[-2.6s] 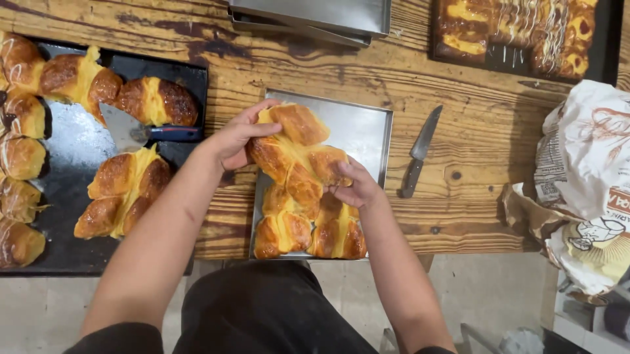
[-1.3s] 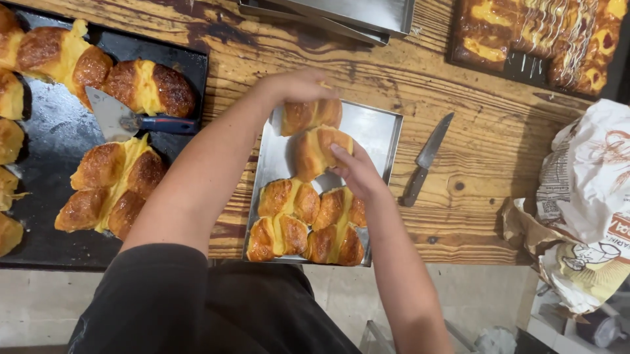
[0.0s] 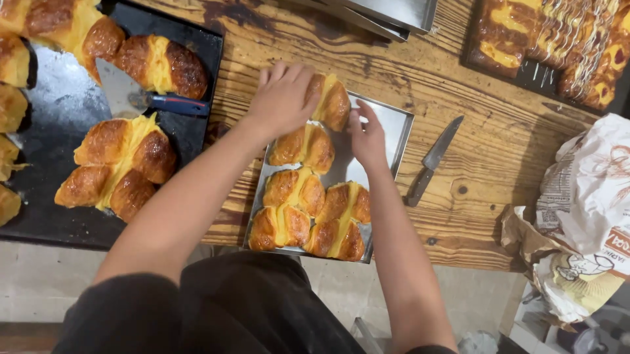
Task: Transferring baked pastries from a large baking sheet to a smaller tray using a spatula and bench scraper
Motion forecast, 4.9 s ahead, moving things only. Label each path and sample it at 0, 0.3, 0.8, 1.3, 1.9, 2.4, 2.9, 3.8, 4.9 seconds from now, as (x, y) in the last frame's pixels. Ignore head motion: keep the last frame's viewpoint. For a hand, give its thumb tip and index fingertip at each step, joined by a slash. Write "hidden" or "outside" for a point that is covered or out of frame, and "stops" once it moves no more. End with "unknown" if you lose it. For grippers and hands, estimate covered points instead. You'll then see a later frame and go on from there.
pair of glazed custard pastries: (118, 166) (118, 166) (118, 166) (105, 180) (159, 209) (288, 229) (356, 209) (368, 147) (358, 144)
left hand: (320, 93)/(316, 71) (304, 98)/(298, 81) (90, 164)/(59, 148) (75, 203)/(85, 185) (91, 243)/(130, 215) (244, 253)/(273, 231) (313, 226)/(330, 200) (378, 177)/(365, 153) (86, 282)/(88, 266)
right hand: (354, 111)/(355, 101) (351, 122)/(359, 112) (142, 168)/(173, 140) (115, 158)/(155, 136) (203, 193)/(187, 179) (325, 208)/(310, 193) (401, 198)/(378, 180) (388, 133)/(392, 108) (196, 119)/(203, 92)

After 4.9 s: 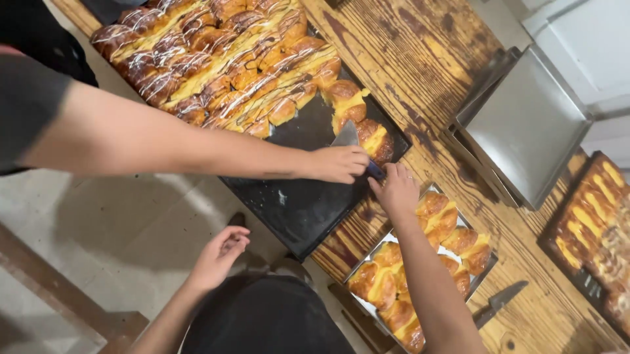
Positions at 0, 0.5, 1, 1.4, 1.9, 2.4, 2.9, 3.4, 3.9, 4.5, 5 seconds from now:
pair of chocolate-drizzled pastries: (251, 116) (251, 116) (251, 116) (226, 132) (224, 126) (230, 126) (231, 131) (232, 131) (236, 130) (242, 125) (236, 132)
left hand: (243, 243)/(248, 232) (215, 227)/(221, 218) (194, 203)/(202, 200) (190, 180)/(195, 172) (186, 160)/(195, 152) (199, 132)/(204, 128) (182, 122)/(186, 129) (199, 136)/(208, 132) (177, 115)/(216, 114) (185, 90)/(225, 91) (183, 88)/(227, 92)
right hand: (369, 182)/(385, 170) (347, 190)/(368, 175) (242, 168)/(251, 166) (237, 145)/(237, 150) (239, 131)/(233, 137) (266, 150)/(269, 153) (265, 123)/(270, 132) (262, 116)/(268, 129) (272, 119)/(270, 130) (281, 122)/(270, 125) (292, 121)/(283, 131)

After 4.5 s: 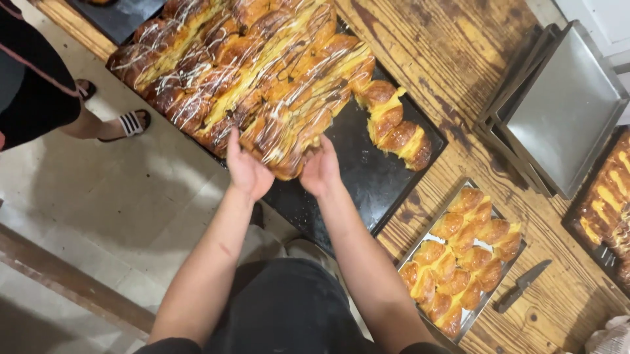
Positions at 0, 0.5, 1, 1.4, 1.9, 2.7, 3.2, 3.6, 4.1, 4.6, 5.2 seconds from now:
pair of chocolate-drizzled pastries: (281, 141) (273, 147) (260, 144) (255, 153) (296, 199) (446, 282) (450, 279) stops
left hand: (232, 123)/(268, 113) (226, 117)/(266, 111) (229, 102)/(261, 105) (225, 117)/(259, 118) (268, 182)/(291, 168) (465, 285)/(458, 262) (466, 297)/(454, 269) (350, 234)/(347, 225) (281, 145)/(281, 138) (279, 128)/(282, 122) (280, 110)/(273, 110)
right hand: (319, 132)/(304, 134) (331, 132)/(317, 137) (308, 138)/(291, 137) (301, 154)/(286, 150) (340, 193)/(328, 183) (497, 295)/(480, 277) (490, 290)/(489, 280) (450, 269)/(446, 252) (352, 119)/(347, 121) (356, 90)/(342, 100) (357, 95)/(338, 101)

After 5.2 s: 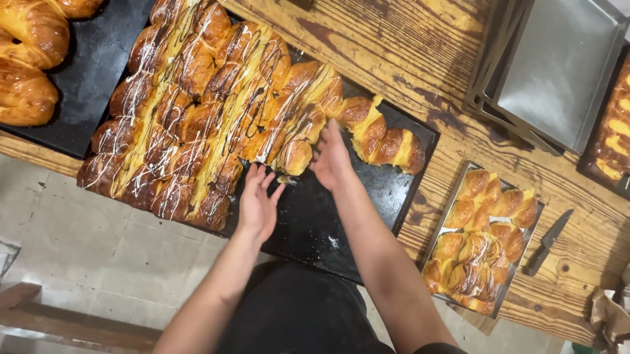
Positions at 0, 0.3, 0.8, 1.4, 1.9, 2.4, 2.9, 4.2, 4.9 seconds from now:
chocolate-drizzled pastry: (282, 150) (287, 150) (292, 153) (300, 154) (297, 157) (271, 168) (327, 216) (501, 220) (501, 220)
left hand: (262, 173)/(256, 165) (260, 166)/(260, 158) (271, 181)/(252, 170) (279, 167)/(261, 152) (291, 154)/(276, 151) (259, 159)/(246, 150) (322, 217)/(325, 204) (370, 233)/(369, 221) (473, 298)/(459, 278)
right hand: (335, 122)/(317, 127) (341, 123)/(322, 127) (337, 127)/(328, 131) (334, 128)/(327, 136) (311, 151)/(310, 151) (289, 178)/(282, 175) (346, 225)/(348, 210) (494, 238)/(493, 223) (490, 298)/(495, 289)

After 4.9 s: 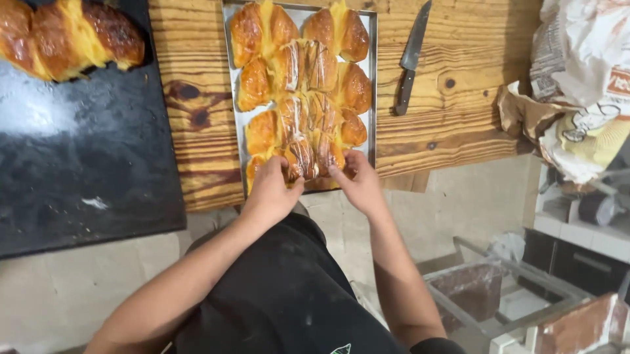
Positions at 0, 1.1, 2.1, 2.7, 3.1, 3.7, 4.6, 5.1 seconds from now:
pair of chocolate-drizzled pastries: (309, 136) (317, 150) stops
chocolate-drizzled pastry: (307, 66) (309, 68) (315, 89) stops
left hand: (305, 182)/(288, 166) (292, 77)/(277, 65) (137, 136)/(136, 131) outside outside outside outside outside
right hand: (330, 171)/(341, 155) (340, 80)/(346, 71) (241, 121)/(232, 95) outside outside outside outside outside

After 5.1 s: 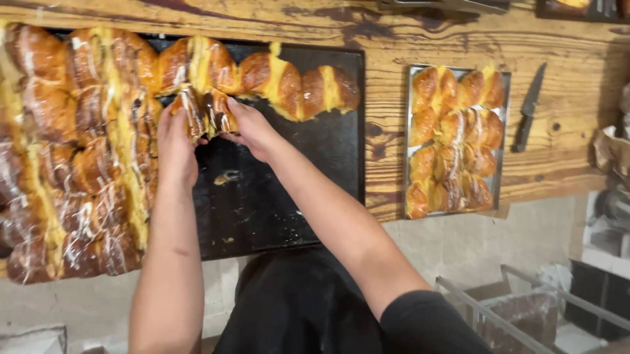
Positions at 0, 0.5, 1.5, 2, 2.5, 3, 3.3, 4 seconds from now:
chocolate-drizzled pastry: (205, 115) (222, 151) (481, 90) (471, 91) stops
side-by-side pair of dark custard pastries: (299, 87) (299, 87) (299, 87) (299, 87) (299, 87) (304, 88) (296, 90) (306, 136)
left hand: (181, 109)/(181, 105) (201, 137)/(204, 134) (497, 68)/(480, 68) (437, 129)/(425, 121) (296, 196)/(300, 187) (285, 69)/(276, 60) (296, 64)/(273, 52) (307, 108)/(292, 105)
right hand: (228, 96)/(225, 105) (249, 136)/(243, 139) (538, 75)/(504, 78) (568, 127)/(559, 119) (429, 176)/(418, 165) (355, 87)/(361, 73) (338, 82)/(344, 70) (337, 134)/(337, 119)

